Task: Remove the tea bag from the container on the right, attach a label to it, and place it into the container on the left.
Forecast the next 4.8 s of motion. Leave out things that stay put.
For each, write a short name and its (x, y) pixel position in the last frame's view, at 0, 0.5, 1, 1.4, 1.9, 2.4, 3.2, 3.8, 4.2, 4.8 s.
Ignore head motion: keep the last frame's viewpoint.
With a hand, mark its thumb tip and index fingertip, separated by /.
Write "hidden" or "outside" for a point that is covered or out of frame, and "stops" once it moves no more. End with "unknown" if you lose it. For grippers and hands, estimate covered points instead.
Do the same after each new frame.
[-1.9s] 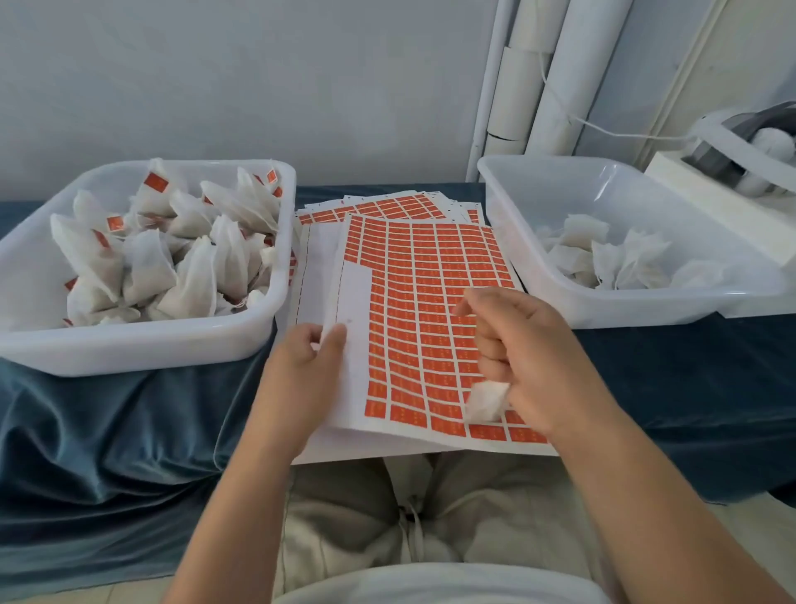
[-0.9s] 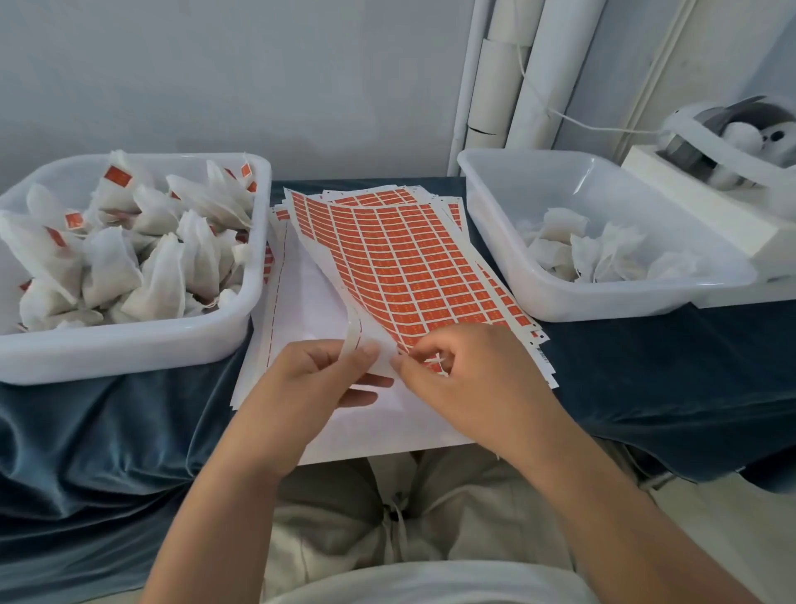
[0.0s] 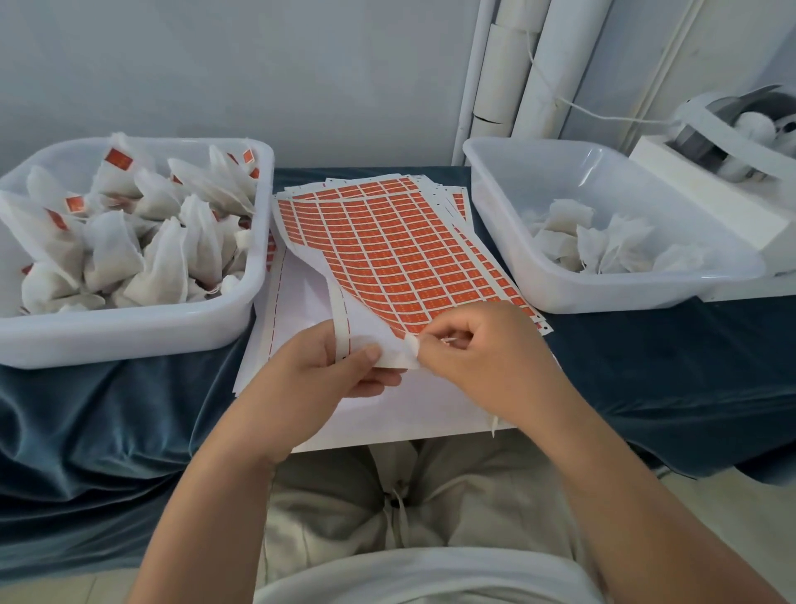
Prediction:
white tea bag: (496, 423) (475, 388) (438, 397) (415, 384) (405, 409) (385, 410) (382, 435) (371, 426) (382, 396) (384, 414)
small orange label: (412, 344) (435, 294) (383, 304) (400, 318) (412, 341) (414, 339) (406, 342) (416, 357) (412, 337) (399, 327)
left hand: (372, 345)/(390, 339) (333, 377)/(305, 445) (370, 303)/(387, 309) (386, 312)/(404, 313) (397, 333)/(422, 337) (402, 326)/(409, 372) (402, 332)/(405, 366) (408, 336)/(404, 379) (399, 319)/(410, 344) (387, 317)/(407, 334)
right hand: (420, 339)/(420, 354) (455, 286)/(449, 303) (439, 301)/(409, 281) (423, 309)/(412, 258) (420, 312)/(407, 270) (421, 307)/(405, 270) (414, 308)/(397, 282) (421, 300)/(410, 280) (416, 276)/(428, 250) (405, 320)/(399, 356)

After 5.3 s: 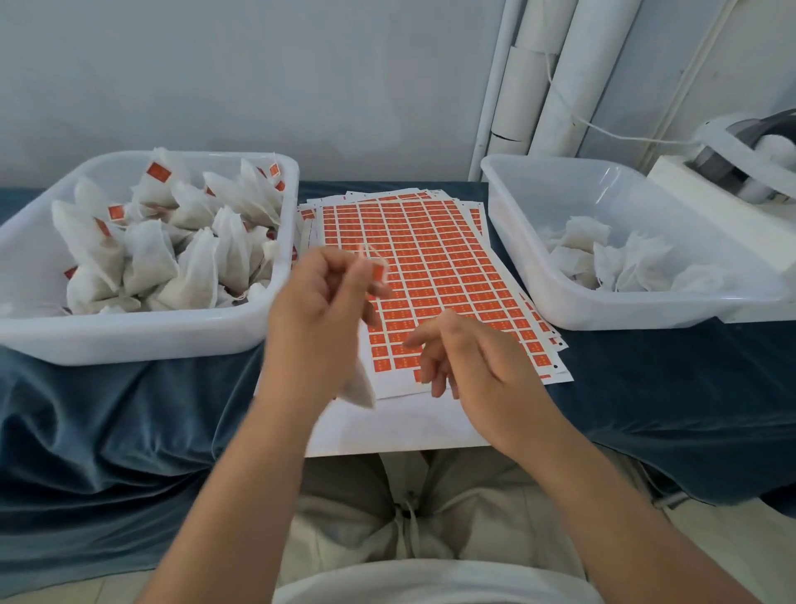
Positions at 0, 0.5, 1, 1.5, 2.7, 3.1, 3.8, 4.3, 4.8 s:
white tea bag: (356, 381) (211, 213) (209, 220) stops
white tea bag: (607, 265) (607, 265) (606, 268) (605, 269) (419, 415) (413, 381) (403, 358) (419, 395) (497, 403)
small orange label: (376, 270) (314, 244) (252, 217) (190, 191) stops
left hand: (360, 261)/(372, 271) (189, 178)/(187, 161) (203, 135)/(181, 122) (452, 270)/(439, 287) (426, 335)/(454, 325) (391, 314)/(408, 307) (425, 325)/(440, 342) (429, 322)/(433, 378) (316, 298)/(311, 283)
right hand: (445, 312)/(404, 344) (440, 317)/(423, 351) (583, 234)/(579, 238) (615, 255)/(607, 245) (423, 348)/(400, 307) (426, 333)/(411, 349) (449, 320)/(462, 366) (481, 284)/(456, 291) (451, 307)/(435, 334)

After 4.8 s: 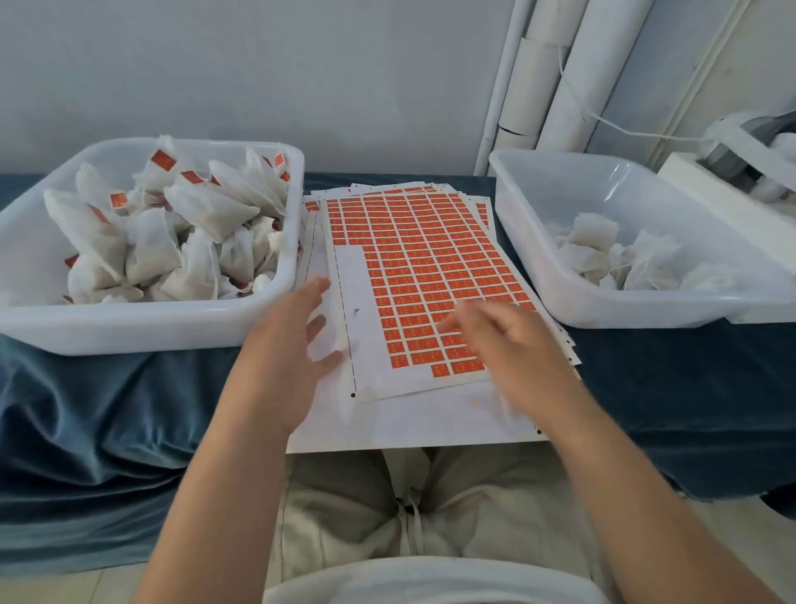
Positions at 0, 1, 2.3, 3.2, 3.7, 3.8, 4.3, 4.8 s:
white tea bag: (507, 401) hidden (482, 412) (463, 406) (447, 444) (437, 443) (420, 460) (412, 445)
small orange label: (399, 361) (415, 351) (434, 335) (402, 299) (450, 365) (459, 375) (454, 391) (439, 360)
left hand: (322, 291)/(317, 275) (406, 362)/(421, 328) (405, 344)/(408, 316) (401, 301)/(408, 306) (435, 361)/(465, 375) (443, 371)/(473, 382) (437, 383)/(448, 425) (419, 330)/(432, 391)
right hand: (460, 302)/(443, 330) (424, 358)/(431, 361) (444, 316)/(437, 330) (467, 288)/(450, 301) (475, 336)/(491, 377) (469, 339)/(488, 382) (466, 342)/(458, 371) (471, 325)/(481, 354)

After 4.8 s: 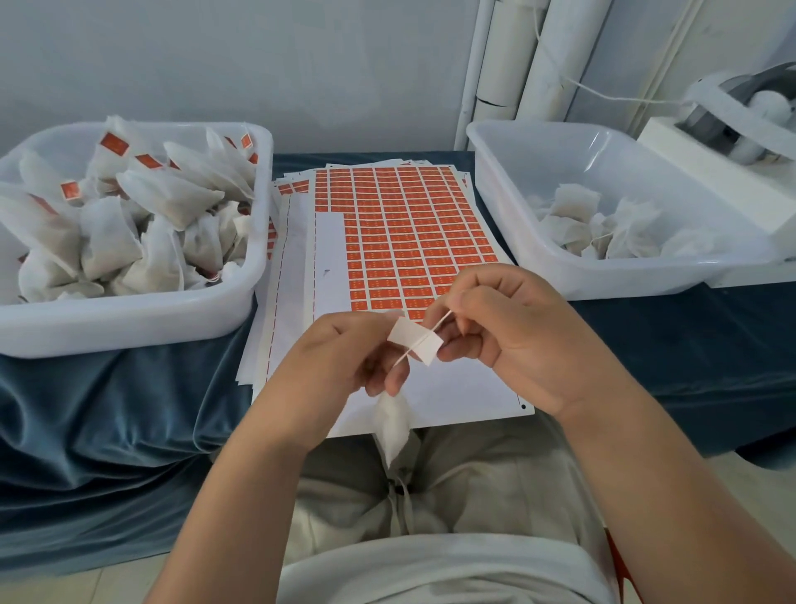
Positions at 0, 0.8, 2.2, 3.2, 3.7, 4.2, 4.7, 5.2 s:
white tea bag: (392, 427) (381, 434) (385, 396) (138, 70) (121, 118) (107, 157) stops
white tea bag: (565, 232) (565, 232) (565, 232) (565, 232) (565, 232) (562, 225) (568, 194) (459, 290)
small orange label: (415, 340) (435, 355) (408, 315) hidden hidden (124, 146) stops
left hand: (395, 310)/(412, 372) (424, 335)/(431, 359) (400, 295)/(419, 310) outside (171, 127)/(158, 158) (400, 197)/(405, 199) (435, 326)/(437, 341) (416, 301)/(421, 277)
right hand: (447, 301)/(457, 330) (441, 298)/(433, 328) (409, 304)/(414, 326) (441, 279)/(422, 330) (449, 274)/(443, 299) (555, 236)/(548, 215) (591, 175)/(574, 191) (476, 253)/(453, 243)

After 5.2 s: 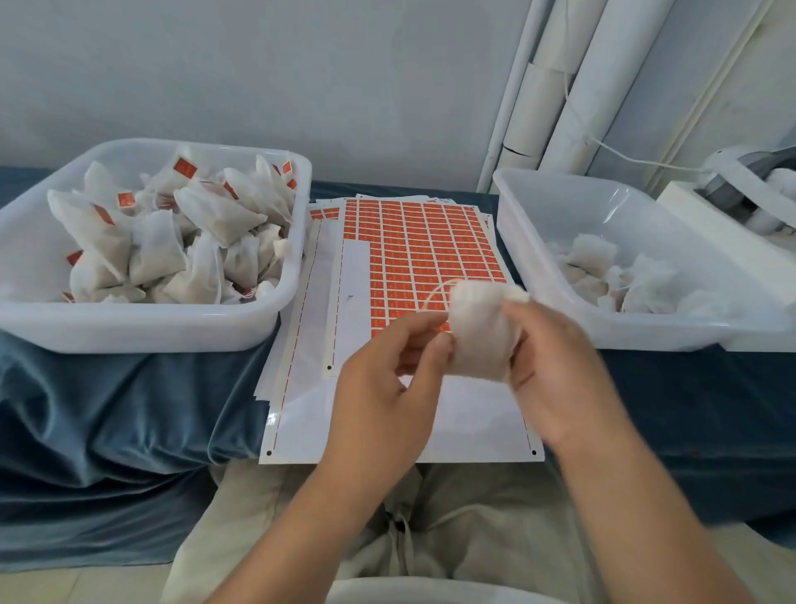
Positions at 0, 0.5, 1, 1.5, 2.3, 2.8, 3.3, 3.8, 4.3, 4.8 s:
white tea bag: (481, 330) (428, 327) (412, 353) (413, 388) (506, 404) hidden hidden hidden hidden hidden
sheet of orange labels: (420, 274) (420, 274) (420, 274) (420, 274) (420, 274) (442, 283) (447, 292) (451, 278) (444, 285) (442, 285)
left hand: (442, 338)/(449, 315) (465, 339)/(464, 323) (406, 322)/(428, 319) (445, 353)/(449, 374) (332, 307)/(339, 287) (347, 306)/(352, 320) (408, 354)/(396, 350) (413, 349)/(419, 341) (413, 356)/(414, 366) (417, 353)/(406, 359)
right hand: (502, 297)/(478, 285) (454, 319)/(424, 303) (447, 331)/(436, 341) (466, 356)/(491, 383) (482, 313)/(461, 329) (436, 370)/(443, 402) (430, 359)/(408, 372) (436, 342)/(439, 317) (424, 362)/(427, 360) (423, 360)/(427, 370)

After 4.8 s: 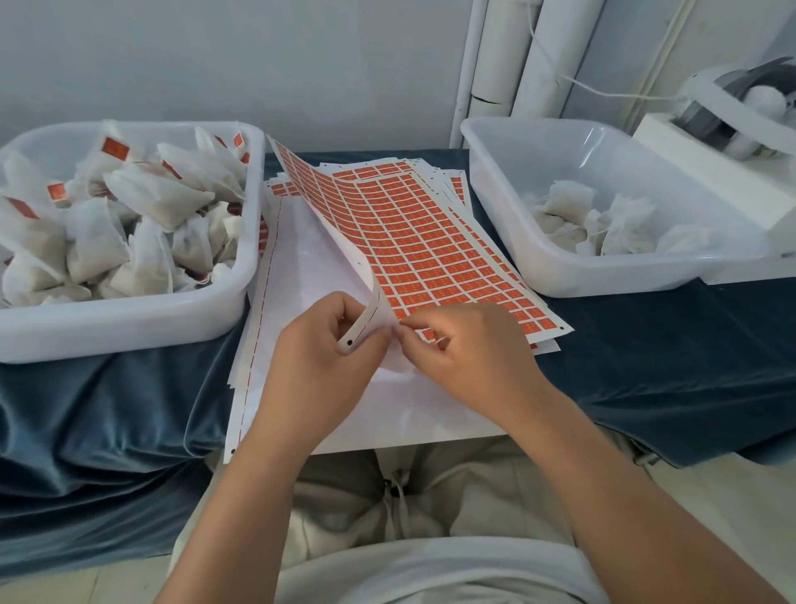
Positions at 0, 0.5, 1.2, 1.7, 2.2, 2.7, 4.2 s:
white tea bag: hidden (477, 386) (457, 395) (445, 362) (403, 409) (390, 419) (358, 411)
sheet of orange labels: (404, 247) (410, 252) (383, 250) stops
small orange label: hidden (417, 309) (400, 295) (383, 298) (409, 339) (414, 351) (415, 348)
left hand: (387, 321)/(377, 329) (343, 328)/(321, 350) (392, 296)/(411, 311) (375, 299)/(386, 314) (401, 327)/(422, 345) (396, 334)/(418, 369) (408, 326)/(408, 352)
right hand: (395, 328)/(402, 338) (433, 301)/(423, 317) (434, 283)/(413, 290) (442, 275)/(429, 253) (416, 306)/(395, 265) (419, 305)/(395, 276) (417, 273)/(413, 231)

